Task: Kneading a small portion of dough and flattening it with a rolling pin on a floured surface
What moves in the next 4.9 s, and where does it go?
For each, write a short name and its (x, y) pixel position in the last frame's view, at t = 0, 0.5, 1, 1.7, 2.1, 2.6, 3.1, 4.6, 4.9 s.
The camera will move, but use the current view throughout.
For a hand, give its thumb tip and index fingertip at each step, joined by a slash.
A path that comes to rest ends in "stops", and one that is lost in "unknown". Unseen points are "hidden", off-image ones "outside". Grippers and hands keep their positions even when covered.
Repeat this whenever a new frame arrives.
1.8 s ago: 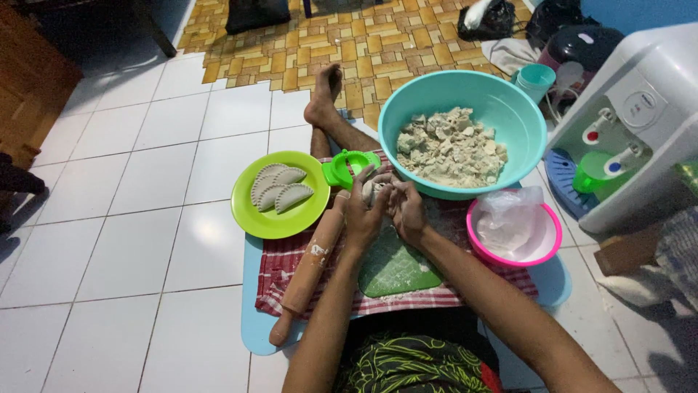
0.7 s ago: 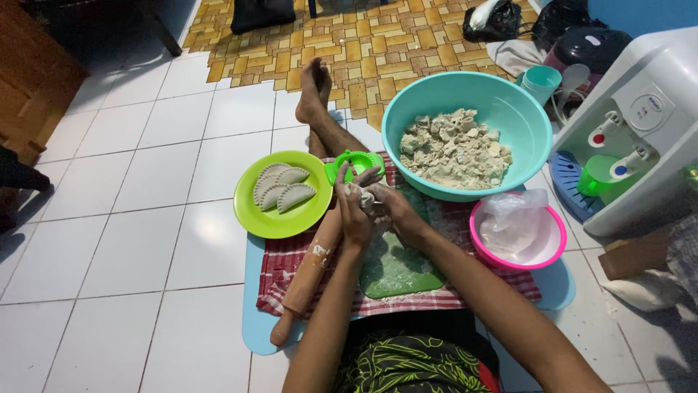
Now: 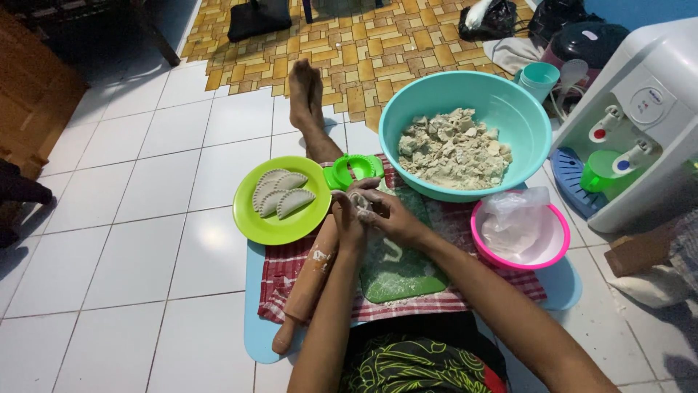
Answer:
small lump of dough: (361, 205) (373, 191) (365, 196) (367, 199) (365, 199) (366, 196) (334, 197) (376, 201) (379, 198)
left hand: (327, 180)/(376, 191) (377, 177)/(380, 202) (355, 176)/(374, 172) (355, 173)/(372, 169) (345, 178)/(368, 178) (355, 177)/(369, 168) (343, 182)/(353, 181) (392, 223)/(383, 180) (382, 213)/(371, 175)
right hand: (360, 208)/(350, 193) (376, 185)/(370, 201) (378, 180)/(363, 195) (366, 196)/(361, 194) (371, 193)/(362, 196) (365, 201)/(361, 197) (374, 193)/(364, 193) (381, 182)/(389, 210) (391, 180)/(372, 187)

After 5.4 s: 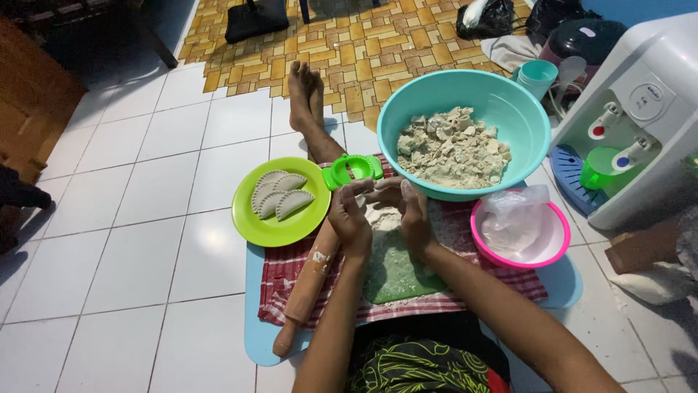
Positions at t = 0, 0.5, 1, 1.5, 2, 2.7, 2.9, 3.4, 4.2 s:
small lump of dough: (359, 203) (359, 208) (379, 202) (379, 201) (380, 200) (374, 199) (364, 200) (355, 195) (343, 162)
left hand: (345, 182)/(364, 179) (343, 195)/(359, 202) (388, 197)/(378, 172) (392, 219)/(385, 176) (384, 220)/(385, 177) (382, 211)/(378, 175) (379, 191)/(364, 169) (335, 174)/(362, 198) (362, 139)/(356, 154)
right hand: (389, 173)/(374, 190) (390, 186)/(374, 203) (385, 183)/(369, 190) (386, 186)/(381, 209) (390, 176)/(389, 209) (387, 181)/(370, 183) (385, 190)/(370, 173) (387, 169)/(361, 183) (387, 128)/(358, 141)

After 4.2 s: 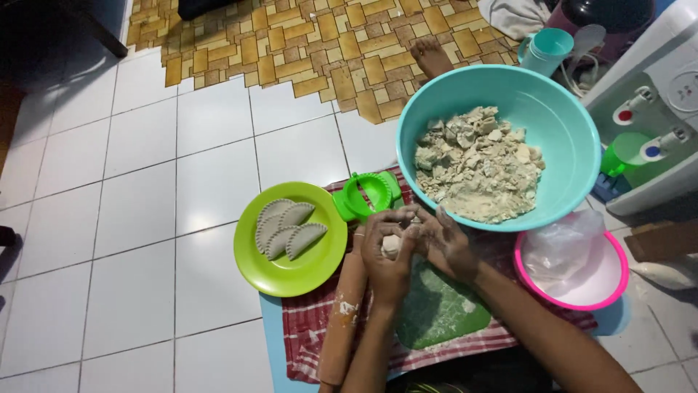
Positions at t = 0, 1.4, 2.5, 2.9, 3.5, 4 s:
small lump of dough: (392, 246) (387, 254) (410, 283) (407, 282) (393, 278) (394, 286)
left hand: (419, 224)/(408, 237) (403, 248)/(403, 242) (424, 320)/(416, 264) (413, 314)/(414, 257) (409, 275)/(400, 255) (395, 268)/(398, 303)
right hand: (443, 203)/(402, 206) (411, 234)/(391, 229) (418, 262)/(405, 264) (423, 254)/(424, 299) (430, 278)/(398, 265) (421, 262)/(403, 275)

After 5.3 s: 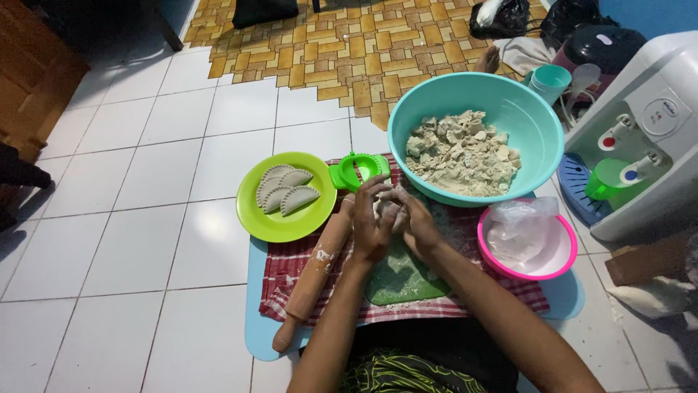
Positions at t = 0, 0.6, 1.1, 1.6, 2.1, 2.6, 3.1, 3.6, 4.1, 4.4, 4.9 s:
small lump of dough: (384, 209) (387, 208) (397, 218) (400, 223) (393, 206) (367, 218) (395, 222) (402, 217) (406, 223) (377, 221) (366, 222)
left hand: (396, 202)/(390, 186) (401, 203)/(396, 193) (403, 207)/(404, 202) (371, 201)/(381, 180) (404, 201)/(390, 182) (357, 204)/(369, 228) (400, 201)/(388, 195) (364, 197)/(384, 201) (394, 213)/(389, 194) (389, 229)/(383, 211) (376, 224)/(366, 207)
right hand: (401, 189)/(384, 197) (420, 179)/(386, 188) (409, 180)/(391, 197) (403, 185)/(403, 225) (414, 187)/(378, 192) (402, 190)/(378, 213) (399, 189)/(384, 200) (405, 191)/(387, 208) (408, 230)/(404, 211) (401, 212)/(393, 201) (399, 221)/(399, 219)

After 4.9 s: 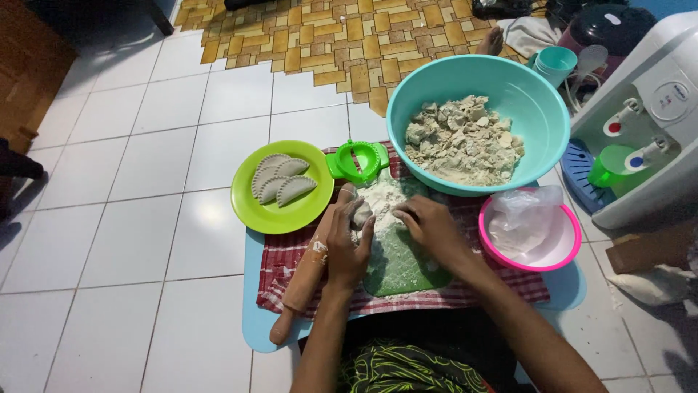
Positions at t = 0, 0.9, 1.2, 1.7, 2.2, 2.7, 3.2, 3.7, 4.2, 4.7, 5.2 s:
left hand: (373, 217)/(362, 200) (375, 222)/(364, 203) (373, 222)/(362, 202) (373, 222)/(362, 202) (376, 222)/(372, 204) (375, 222)/(372, 205) (376, 227)/(372, 209) (372, 221)/(370, 208) (343, 213)/(353, 198) (342, 212)/(350, 199) (350, 216)/(357, 205)
right hand: (397, 214)/(397, 212) (393, 289)/(393, 238) (403, 309)/(388, 262) (402, 305)/(394, 254) (405, 293)/(401, 248) (400, 305)/(393, 256) (393, 294)/(398, 242) (374, 283)/(383, 234) (387, 263)/(389, 229) (392, 282)/(387, 259) (378, 315)/(371, 262)

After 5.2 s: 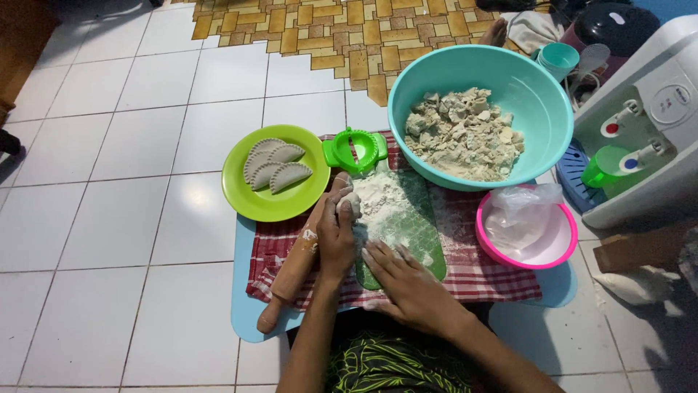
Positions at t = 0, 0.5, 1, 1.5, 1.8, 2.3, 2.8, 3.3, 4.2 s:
small lump of dough: (350, 204) (352, 205) (393, 235) (392, 248) (391, 232) (393, 229) (388, 235) (384, 233) (394, 232)
left hand: (346, 204)/(353, 193) (353, 205)/(357, 194) (397, 255)/(393, 205) (394, 259)/(391, 238) (389, 243)/(385, 225) (390, 240)/(386, 228) (385, 238)/(384, 233) (363, 226)/(372, 226) (365, 228)/(374, 229)
right hand: (370, 304)/(365, 251) (361, 304)/(368, 243) (410, 257)/(411, 230) (403, 261)/(397, 245) (399, 248)/(394, 234) (402, 243)/(398, 235) (395, 243)/(398, 229) (382, 245)/(386, 225) (391, 193)/(398, 183)

